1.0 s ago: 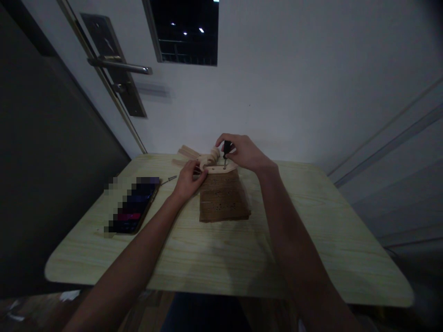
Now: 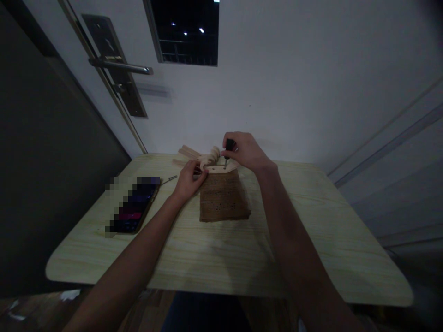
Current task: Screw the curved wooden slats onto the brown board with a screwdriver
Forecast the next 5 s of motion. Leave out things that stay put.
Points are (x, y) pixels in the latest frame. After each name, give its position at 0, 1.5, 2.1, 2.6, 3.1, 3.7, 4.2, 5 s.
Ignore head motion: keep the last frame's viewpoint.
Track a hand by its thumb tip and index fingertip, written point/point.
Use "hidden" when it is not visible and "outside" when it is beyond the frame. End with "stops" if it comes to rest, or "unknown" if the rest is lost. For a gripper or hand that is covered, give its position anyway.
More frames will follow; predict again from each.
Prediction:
right hand: (222, 154)/(224, 151) (228, 148)/(219, 144) (226, 149)/(219, 144) (227, 147)/(222, 143) (230, 144)/(221, 138) (222, 147)/(224, 141) (232, 144)/(227, 142) (228, 145)/(223, 142)

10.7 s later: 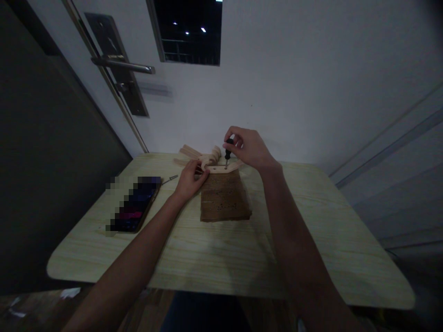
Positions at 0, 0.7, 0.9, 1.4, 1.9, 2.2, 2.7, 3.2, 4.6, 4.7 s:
right hand: (224, 146)/(225, 143) (227, 145)/(221, 143) (231, 144)/(222, 140) (222, 149)/(228, 146) (222, 144)/(221, 138) (230, 145)/(220, 136) (223, 143)/(223, 141) (224, 143)/(217, 137) (233, 142)/(223, 136) (231, 142)/(222, 137)

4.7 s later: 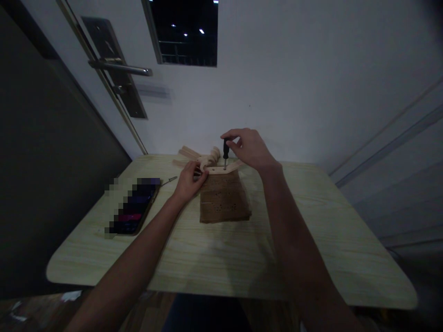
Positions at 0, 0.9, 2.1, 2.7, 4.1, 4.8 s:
right hand: (230, 143)/(221, 138) (227, 144)/(218, 141) (226, 145)/(221, 143) (223, 145)/(222, 144) (221, 148)/(230, 146) (231, 148)/(219, 142)

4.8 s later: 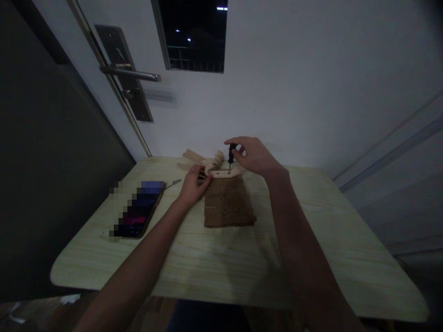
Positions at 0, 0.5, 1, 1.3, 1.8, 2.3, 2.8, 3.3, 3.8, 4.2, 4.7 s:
right hand: (236, 152)/(224, 145) (230, 149)/(227, 146) (231, 148)/(228, 147) (236, 150)/(226, 141) (229, 150)/(225, 146) (232, 148)/(225, 143) (233, 147)/(227, 143) (233, 149)/(227, 144) (226, 152)/(233, 147) (224, 150)/(226, 151) (233, 150)/(223, 141)

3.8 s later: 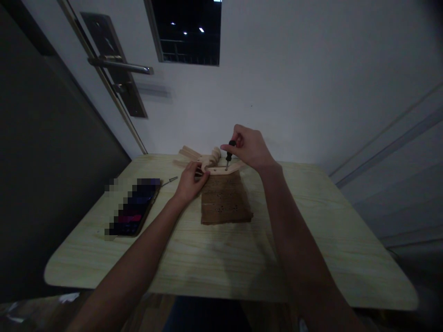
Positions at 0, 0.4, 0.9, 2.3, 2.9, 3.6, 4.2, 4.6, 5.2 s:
right hand: (222, 148)/(229, 143) (220, 146)/(222, 147) (229, 146)/(219, 138) (222, 146)/(221, 145) (224, 146)/(223, 144) (227, 145)/(226, 142) (223, 146)/(221, 146) (228, 147)/(221, 141) (229, 147)/(220, 139)

